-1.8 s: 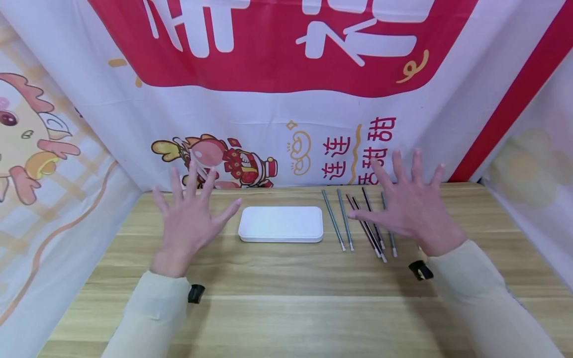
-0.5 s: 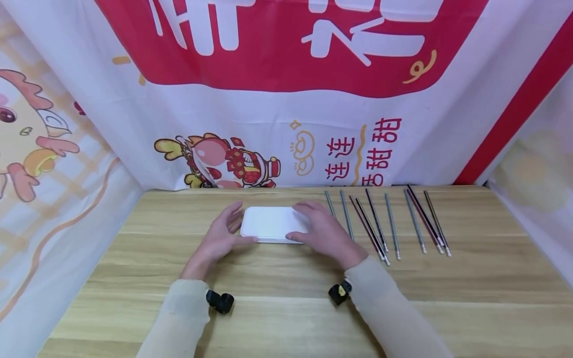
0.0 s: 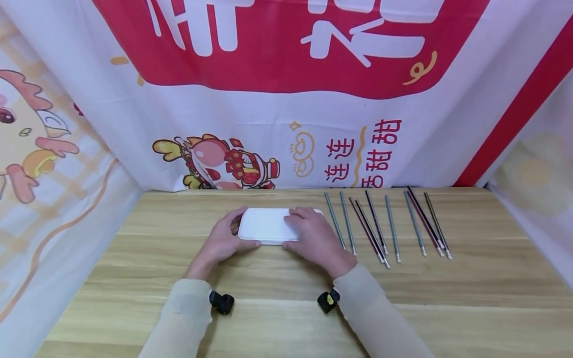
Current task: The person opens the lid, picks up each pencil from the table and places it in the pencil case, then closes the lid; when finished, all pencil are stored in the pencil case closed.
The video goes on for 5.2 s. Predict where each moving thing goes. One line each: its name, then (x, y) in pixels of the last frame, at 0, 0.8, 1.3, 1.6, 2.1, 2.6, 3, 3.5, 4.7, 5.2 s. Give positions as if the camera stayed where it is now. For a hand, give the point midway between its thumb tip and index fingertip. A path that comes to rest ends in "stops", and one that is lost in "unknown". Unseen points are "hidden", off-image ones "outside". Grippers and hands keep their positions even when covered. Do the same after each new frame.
right hand: (280, 230) (275, 231) (270, 230) (270, 230) (271, 228) (271, 224) (268, 230) (270, 233) (304, 220) (303, 194)

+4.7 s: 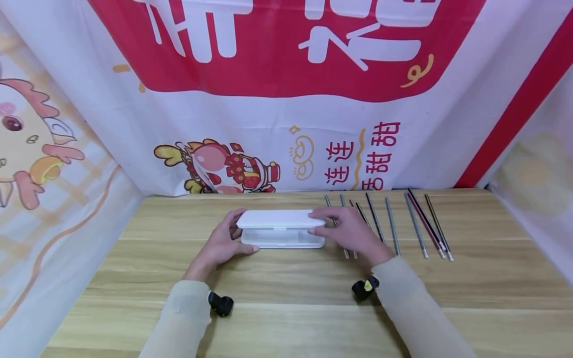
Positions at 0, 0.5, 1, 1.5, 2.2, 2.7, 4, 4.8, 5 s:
right hand: (304, 223) (303, 197) (306, 185) (308, 179) (322, 182) (369, 210) (440, 242) (436, 244) (436, 244)

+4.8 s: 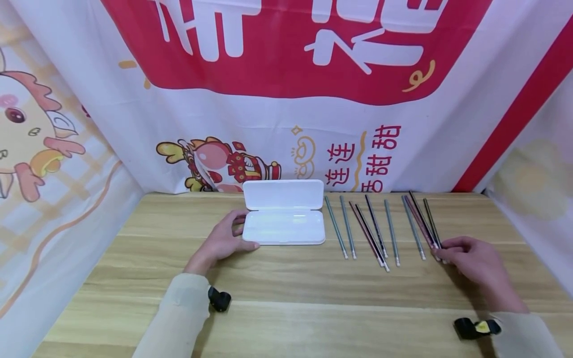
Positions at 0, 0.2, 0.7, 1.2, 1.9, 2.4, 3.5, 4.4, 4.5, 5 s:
black pencil: (434, 229) (434, 228) (430, 226) (428, 218) (380, 211) (341, 219) (292, 220) (284, 225) stops
right hand: (434, 246) (433, 246) (437, 244) (434, 240) (401, 232) (367, 229) (317, 218) (303, 221) stops

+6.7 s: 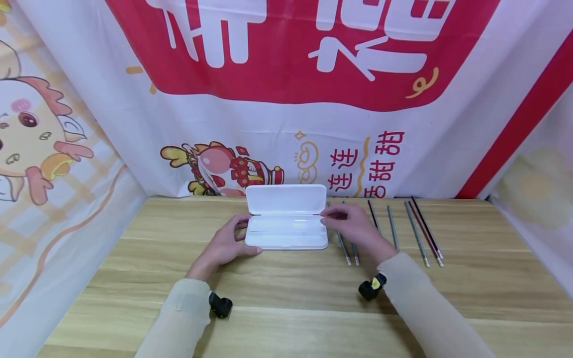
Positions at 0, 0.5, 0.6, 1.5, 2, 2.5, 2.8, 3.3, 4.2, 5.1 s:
dark striped pencil: (427, 229) (427, 229) (427, 229) (427, 229) (427, 229) (427, 229) (429, 229) (428, 228) (426, 225) (428, 206)
right hand: (317, 217) (340, 223) (346, 225) (417, 233) (437, 239) (434, 244) (433, 245) (432, 246) (432, 249) (432, 234)

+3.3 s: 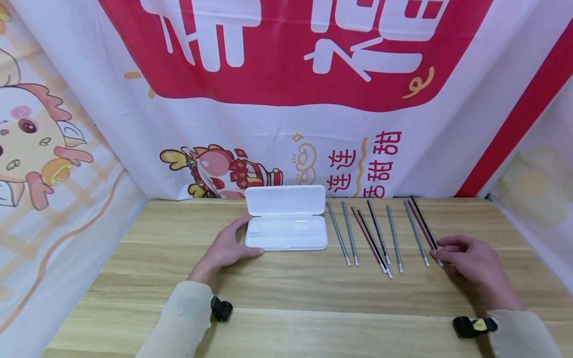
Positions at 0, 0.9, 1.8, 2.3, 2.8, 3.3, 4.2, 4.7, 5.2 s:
dark striped pencil: (426, 228) (424, 225) (425, 205) (410, 213) (362, 212) (327, 212) (290, 226) (287, 229) (283, 230)
right hand: (431, 246) (431, 248) (431, 234) (423, 238) (383, 236) (354, 227) (318, 223) (311, 224) (309, 226)

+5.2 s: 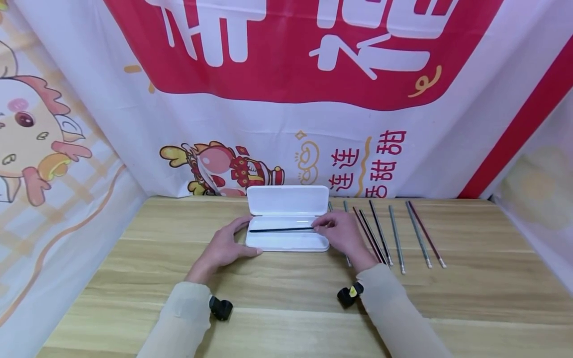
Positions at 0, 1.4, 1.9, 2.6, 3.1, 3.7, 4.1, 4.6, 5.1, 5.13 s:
red pencil: (426, 234) (426, 234) (426, 234) (426, 234) (426, 234) (438, 236) (441, 233) (440, 242) stops
right hand: (310, 226) (314, 222) (339, 228) (397, 245) (427, 246) (440, 250) (435, 253) stops

